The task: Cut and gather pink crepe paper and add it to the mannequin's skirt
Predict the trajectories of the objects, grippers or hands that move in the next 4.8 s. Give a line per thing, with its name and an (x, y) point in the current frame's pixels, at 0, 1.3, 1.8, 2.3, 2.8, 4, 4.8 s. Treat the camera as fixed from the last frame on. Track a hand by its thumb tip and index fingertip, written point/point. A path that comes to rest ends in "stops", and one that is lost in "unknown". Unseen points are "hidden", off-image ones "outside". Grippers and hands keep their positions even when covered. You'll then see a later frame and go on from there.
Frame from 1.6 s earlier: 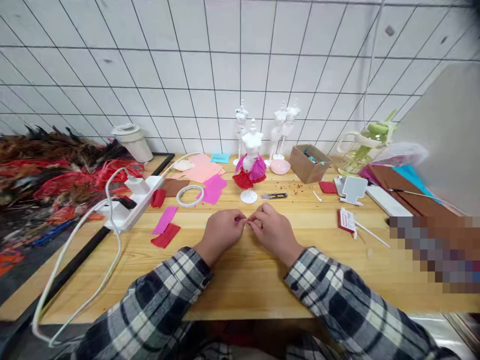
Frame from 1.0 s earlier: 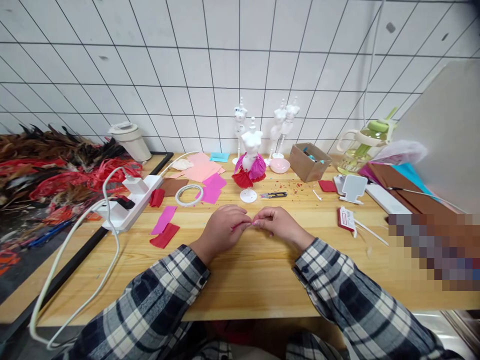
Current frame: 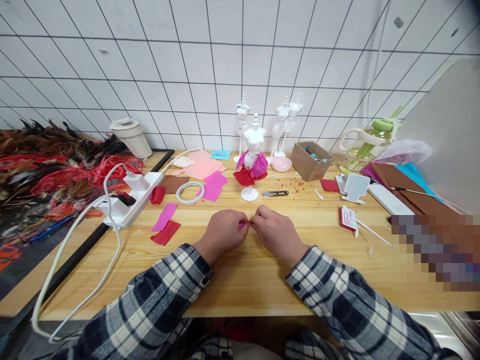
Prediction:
pink crepe paper piece: (242, 225) (246, 223) (243, 218) (245, 222) (247, 217) (248, 216) (250, 213)
left hand: (246, 224)/(245, 229) (255, 222)/(253, 219) (250, 214)/(247, 216) (251, 215)/(250, 219) (243, 202)/(247, 207) (255, 228)/(259, 214) (254, 225)/(254, 212)
right hand: (253, 223)/(255, 226) (257, 214)/(255, 215) (257, 213)/(252, 202) (255, 214)/(253, 206) (254, 214)/(254, 212) (260, 207)/(260, 210) (261, 208)/(261, 206)

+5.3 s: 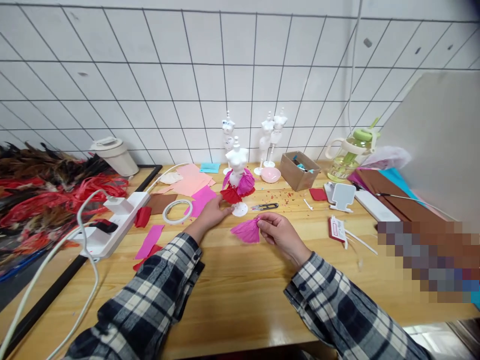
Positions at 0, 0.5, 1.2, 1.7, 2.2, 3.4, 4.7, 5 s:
pink crepe paper piece: (247, 231) (240, 193) (246, 187) (246, 187) (245, 188) (248, 191) (250, 187) (249, 187)
white mini mannequin with pink and red skirt: (238, 177) (242, 178) (249, 178) stops
left hand: (236, 210)/(234, 198) (246, 212)/(245, 217) (249, 214)/(248, 218) (249, 215)/(249, 216) (249, 215)/(249, 217) (253, 221)/(252, 226) (252, 218)/(251, 221) (251, 217)/(251, 218)
right hand: (256, 223)/(256, 222) (245, 186)/(250, 177) (251, 181)/(258, 179) (253, 180)/(258, 178) (253, 176)/(256, 177) (255, 176)/(258, 168) (256, 174)/(260, 176) (257, 173)/(261, 175)

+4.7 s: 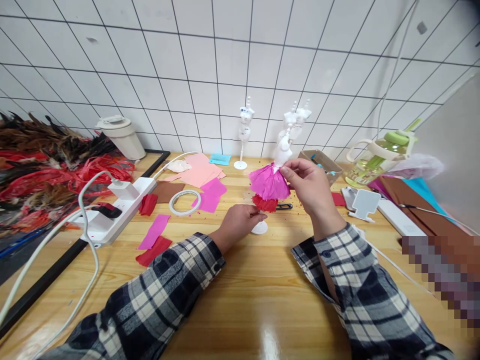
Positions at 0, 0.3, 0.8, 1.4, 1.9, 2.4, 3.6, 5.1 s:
pink crepe paper piece: (270, 183) (269, 182) (268, 183) (269, 183) (269, 184) (256, 181) hidden hidden
white mini mannequin with pink and red skirt: (275, 171) (275, 170) (274, 171) (275, 172) (275, 174) (262, 169) (224, 161) (253, 181)
left hand: (265, 217)/(263, 219) (264, 216)/(263, 216) (264, 217)/(263, 217) (267, 221)/(263, 227) (267, 223)/(262, 230) (256, 213)/(258, 217) (243, 201)/(243, 207) (244, 211)/(243, 215)
right hand: (280, 168)/(282, 171) (280, 168)/(283, 170) (279, 167)/(283, 164) (280, 168)/(285, 161) (282, 175)/(272, 169) (249, 233)/(232, 226) (266, 234)/(256, 233) (282, 188)/(276, 200)

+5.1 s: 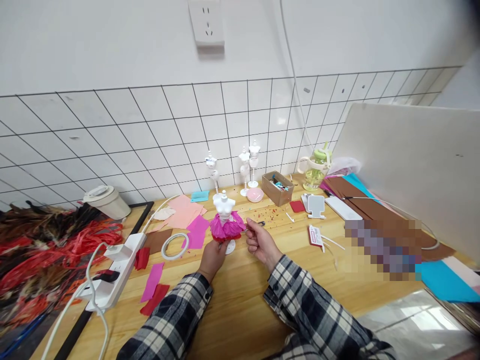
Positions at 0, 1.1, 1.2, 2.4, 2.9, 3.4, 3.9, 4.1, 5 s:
red and white card: (315, 236) (315, 236) (315, 236) (308, 244) (303, 242) (301, 241) (307, 241) (306, 241) (300, 243)
short white tape strip: (323, 247) (323, 247) (323, 247) (295, 262) (296, 254) hidden hidden hidden (261, 263)
left hand: (228, 240)/(228, 244) (227, 240)/(222, 235) (224, 242)/(218, 236) (298, 251)/(292, 257) (294, 255)/(293, 259) (294, 254)/(296, 258) (293, 252)/(294, 256) (292, 252)/(294, 254) (251, 267)/(257, 255)
right hand: (247, 219)/(246, 228) (335, 241)/(336, 251) (334, 241)/(334, 255) (299, 256)/(297, 253) (302, 254)/(297, 250) (299, 251)/(296, 249) (298, 253)/(297, 254) (299, 252)/(297, 254) (301, 248)/(300, 237)

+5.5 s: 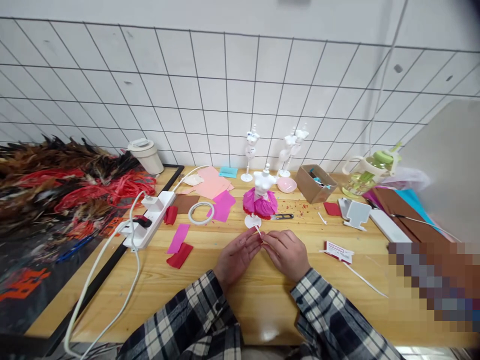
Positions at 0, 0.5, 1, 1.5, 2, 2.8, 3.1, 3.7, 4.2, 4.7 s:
short white tape strip: (259, 234) (262, 237) (259, 239) hidden hidden hidden (254, 242) (260, 243) (265, 245) (267, 244)
left hand: (246, 241)/(256, 229) (250, 242)/(258, 230) (255, 243)/(257, 239) (262, 251)/(265, 253) (258, 252)/(263, 253) (255, 254)/(256, 257) (254, 253)/(258, 257) (255, 252)/(258, 256) (260, 253)/(262, 257) (257, 251)/(256, 255)
right hand: (266, 247)/(260, 238) (269, 246)/(265, 242) (273, 243)/(271, 246) (269, 242)/(267, 243) (262, 250)/(258, 250) (261, 257)/(254, 254) (261, 254)/(255, 250) (262, 253)/(256, 249) (267, 244)/(266, 250) (275, 240)/(277, 244)

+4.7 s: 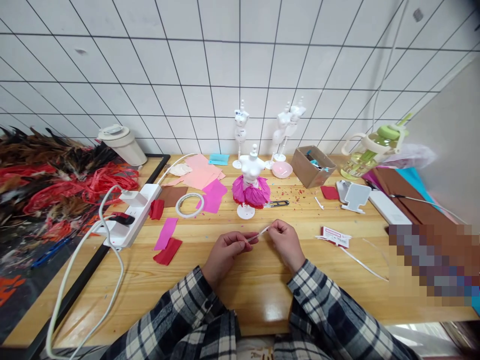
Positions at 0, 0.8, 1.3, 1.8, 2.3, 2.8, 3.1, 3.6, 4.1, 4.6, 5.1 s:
short white tape strip: (259, 234) (310, 215) (304, 205) (299, 196) stops
left hand: (248, 244)/(247, 248) (247, 245)/(245, 248) (245, 246)/(243, 247) (246, 246)/(244, 248) (247, 238)/(251, 239) (254, 244)/(255, 239) (246, 238)/(248, 241) (261, 255)/(255, 241) (255, 246)/(256, 241) (253, 244)/(254, 244) (257, 252)/(256, 255)
right hand: (268, 229)/(270, 234) (311, 201)/(312, 206) (321, 157)/(321, 150) (258, 239)/(252, 228) (259, 240)/(258, 242) (255, 242)/(256, 245) (260, 239)/(259, 241) (259, 241)/(258, 242) (259, 243)/(259, 245) (257, 243)/(256, 244) (264, 246)/(259, 244)

